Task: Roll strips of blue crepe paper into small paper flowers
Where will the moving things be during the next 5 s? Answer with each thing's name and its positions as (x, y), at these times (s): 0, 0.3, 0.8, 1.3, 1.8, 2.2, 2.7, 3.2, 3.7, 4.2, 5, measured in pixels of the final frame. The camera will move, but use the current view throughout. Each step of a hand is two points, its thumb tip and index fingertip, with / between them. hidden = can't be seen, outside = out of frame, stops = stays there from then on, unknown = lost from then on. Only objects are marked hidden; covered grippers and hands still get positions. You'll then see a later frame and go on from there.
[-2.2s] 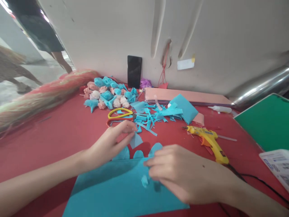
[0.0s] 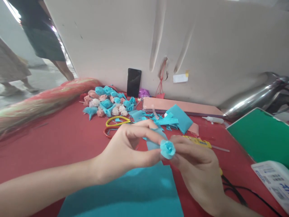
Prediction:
blue crepe paper flower: (168, 149) (168, 150) (184, 148) (179, 156) (180, 169) (179, 161) (176, 159) (170, 157) (184, 149) (181, 155) (175, 156)
blue crepe paper petal: (154, 140) (155, 139) (159, 138) (161, 140) (161, 136) (166, 143) (167, 145) (160, 147) (169, 139) (172, 147) (171, 149)
left hand: (163, 153)/(170, 155) (164, 150)/(170, 153) (172, 153)/(177, 148) (177, 158)/(180, 155) (164, 142)/(171, 118) (168, 141)/(169, 155) (171, 145)/(173, 151) (164, 133)/(159, 163) (166, 141)/(169, 145) (168, 152)/(178, 154) (167, 153)/(169, 162)
right hand: (161, 154)/(162, 157) (171, 148)/(161, 153) (171, 150)/(164, 154) (165, 158)/(156, 165) (174, 159)/(164, 158) (171, 156)/(164, 153) (172, 156)/(164, 157) (171, 158)/(160, 160) (173, 153)/(172, 149) (173, 153)/(164, 153) (172, 157)/(164, 158)

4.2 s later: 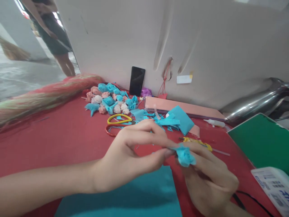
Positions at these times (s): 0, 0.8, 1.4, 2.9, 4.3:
blue crepe paper flower: (186, 157) (179, 157) (175, 151) (172, 143) (172, 144)
blue crepe paper petal: (177, 148) (175, 150) (170, 145) (171, 152) (169, 146)
left hand: (172, 153)/(183, 156) (172, 154)/(174, 163) (167, 148)/(174, 154) (179, 147)/(176, 161) (171, 147)/(169, 157)
right hand: (176, 154)/(170, 154) (175, 158)/(168, 158) (173, 152)/(167, 153) (168, 151)/(170, 149) (164, 150)/(165, 149)

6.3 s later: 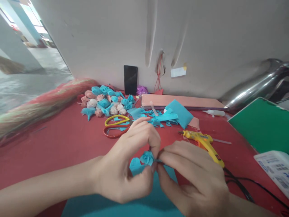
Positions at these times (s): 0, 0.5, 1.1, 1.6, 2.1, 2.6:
blue crepe paper flower: (148, 159) (149, 154) (149, 151) (148, 153) (150, 153) (153, 149)
left hand: (146, 166)/(152, 164) (147, 162)/(154, 162) (148, 156)/(154, 159) (148, 157)/(155, 161) (152, 155)/(156, 161) (152, 154)/(162, 139)
right hand: (163, 159)/(157, 168) (162, 152)/(157, 163) (163, 153)/(160, 163) (160, 159)/(157, 168) (159, 159)/(160, 169) (164, 153)/(160, 160)

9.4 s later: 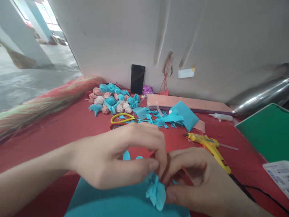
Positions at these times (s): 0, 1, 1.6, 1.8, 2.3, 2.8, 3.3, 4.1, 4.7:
blue crepe paper flower: (155, 192) (156, 200) (156, 195) (157, 197) (157, 204) (158, 206) (165, 178) (171, 159) (163, 160)
left hand: (155, 166)/(157, 184) (166, 186)/(151, 195) (164, 184)/(149, 188) (169, 178)/(152, 185) (179, 180)/(159, 210) (161, 191)/(157, 203) (168, 172)/(166, 170) (172, 181)/(187, 152) (171, 183)/(189, 160)
right hand: (151, 195)/(155, 194) (154, 204)/(152, 195) (153, 202)/(155, 193) (157, 207)/(157, 198) outside/(162, 207) outside/(166, 207) (170, 192)/(166, 187) (174, 170)/(176, 171) (171, 174)/(173, 177)

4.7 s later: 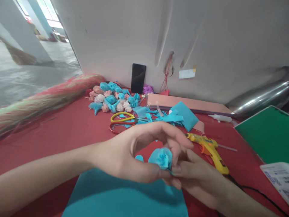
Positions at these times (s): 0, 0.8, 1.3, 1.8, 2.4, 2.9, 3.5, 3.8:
blue crepe paper flower: (163, 159) (162, 152) (161, 152) (165, 154) (188, 159) (183, 173) (188, 186) (192, 187)
left hand: (171, 181)/(190, 159) (161, 167)/(177, 161) (161, 167)/(175, 159) (163, 168)/(191, 141) (179, 150)/(181, 156) (184, 163)/(166, 181) (183, 172)/(165, 188) (182, 163)/(169, 189)
right hand: (171, 173)/(173, 175) (165, 173)/(170, 167) (152, 176)/(167, 174) (161, 169)/(168, 174) (175, 160)/(177, 167) (172, 164)/(173, 179) (171, 171)/(173, 186) (174, 181)/(177, 192)

